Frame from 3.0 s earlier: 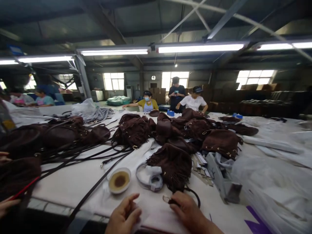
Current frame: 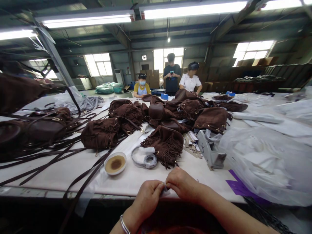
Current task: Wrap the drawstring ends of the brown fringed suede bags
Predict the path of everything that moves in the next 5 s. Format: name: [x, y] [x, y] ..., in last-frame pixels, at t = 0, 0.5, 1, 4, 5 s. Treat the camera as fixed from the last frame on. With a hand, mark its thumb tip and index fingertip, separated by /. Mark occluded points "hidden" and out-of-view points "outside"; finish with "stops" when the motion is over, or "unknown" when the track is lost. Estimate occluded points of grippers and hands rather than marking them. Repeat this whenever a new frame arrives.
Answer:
translucent plastic strap sleeve: [165, 191] [161, 184] [142, 181] [151, 184] [159, 185]
left hand: [164, 183]/[163, 197] [158, 180]/[160, 190] [167, 172]/[169, 176] [142, 183]/[141, 187] [154, 184]/[156, 181]
right hand: [168, 186]/[168, 190] [171, 178]/[172, 180] [180, 172]/[175, 166] [163, 189]/[162, 189] [161, 180]/[161, 180]

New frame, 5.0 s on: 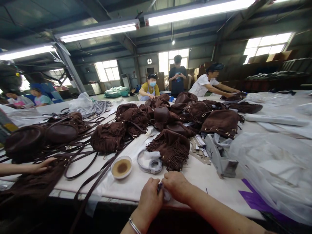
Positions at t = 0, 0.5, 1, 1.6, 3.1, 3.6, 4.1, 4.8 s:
brown fringed suede bag: [171, 148] [171, 148] [171, 148] [171, 148] [172, 152] [171, 151] [169, 154] [170, 154]
translucent plastic strap sleeve: [164, 191] [167, 192] [167, 188] [163, 180] [169, 184] [165, 181] [166, 183] [168, 183]
left hand: [159, 190]/[161, 188] [161, 192]/[163, 195] unknown
right hand: [167, 186]/[166, 186] [172, 189]/[172, 191] [173, 185]/[166, 190] [172, 184]/[172, 186] [173, 183]/[170, 185] [170, 186]/[170, 184] [192, 166]/[187, 164] [200, 164]/[200, 166]

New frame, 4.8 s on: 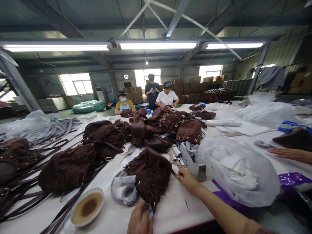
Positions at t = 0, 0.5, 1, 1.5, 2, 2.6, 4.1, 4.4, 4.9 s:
brown fringed suede bag: [149, 173] [152, 167] [153, 169] [150, 170] [148, 172] stops
translucent plastic strap sleeve: [148, 210] [147, 202] [149, 206] [150, 207] [146, 207] [144, 211] [143, 215] [142, 213] [146, 212]
brown cardboard strip: [174, 173] [167, 205] [158, 212] [153, 218] [156, 224] [155, 226] [145, 203] hidden hidden
left hand: [148, 216]/[149, 212] [149, 197]/[149, 205] [151, 200]/[150, 206] [154, 205]/[152, 216] [151, 205]/[150, 213] [150, 209]/[150, 211] [149, 214]/[149, 210] [150, 212]/[149, 218] [150, 220]/[151, 217]
right hand: [179, 176]/[178, 178] [172, 210]/[176, 216] [162, 213]/[163, 221] [152, 206]/[150, 212] [149, 203]/[148, 209] [152, 206]/[152, 210] [148, 207]/[146, 211] [146, 204]/[146, 213] [152, 205]/[141, 203]

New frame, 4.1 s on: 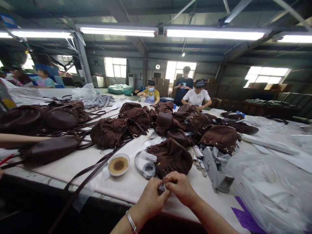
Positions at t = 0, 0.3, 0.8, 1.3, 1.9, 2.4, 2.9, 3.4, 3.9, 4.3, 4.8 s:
left hand: [168, 191]/[168, 188] [169, 190]/[167, 194] [168, 196]/[169, 194] [168, 195]/[169, 195] [170, 190]/[162, 198] [172, 190]/[163, 197] [172, 193]/[171, 199] [171, 192]/[173, 194] [171, 192]/[163, 199] [174, 190]/[165, 197] [169, 188]/[165, 197]
right hand: [168, 185]/[166, 187] [169, 181]/[168, 188] [172, 185]/[162, 179] [168, 182]/[166, 186] [167, 183]/[169, 190] [168, 183]/[169, 189] [172, 189]/[171, 194] [172, 191]/[170, 192] [173, 193]/[165, 189] [174, 195]/[167, 190] [232, 168]/[226, 167]

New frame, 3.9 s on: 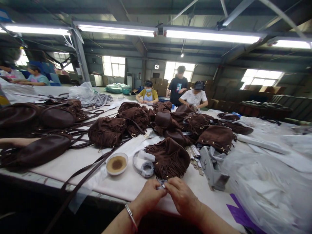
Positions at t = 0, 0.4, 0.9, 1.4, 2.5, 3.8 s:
piece of clear tape: hidden hidden hidden [226, 174] [170, 190] [169, 187]
left hand: [169, 190]/[161, 197] [171, 187]/[163, 194] [167, 186]/[163, 194] [168, 188]/[165, 196] [169, 192]/[171, 194] [168, 185]/[167, 193]
right hand: [170, 190]/[162, 187] [172, 193]/[164, 187] [227, 166]/[222, 165] [223, 167]/[224, 172] [172, 190]/[174, 198] [169, 187]/[173, 193]

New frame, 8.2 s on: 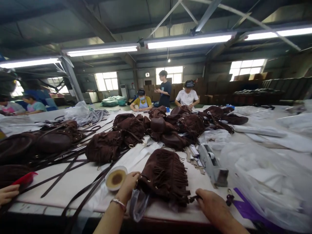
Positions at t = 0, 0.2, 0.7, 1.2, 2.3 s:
left hand: [143, 168]/[143, 170] [137, 177]/[137, 170] [161, 181]/[167, 169] [150, 190]/[155, 191] [168, 192]/[171, 197]
right hand: [201, 197]/[199, 200] [202, 199]/[199, 202] [167, 195]/[164, 183] [175, 192]/[169, 191] [173, 199]/[174, 211]

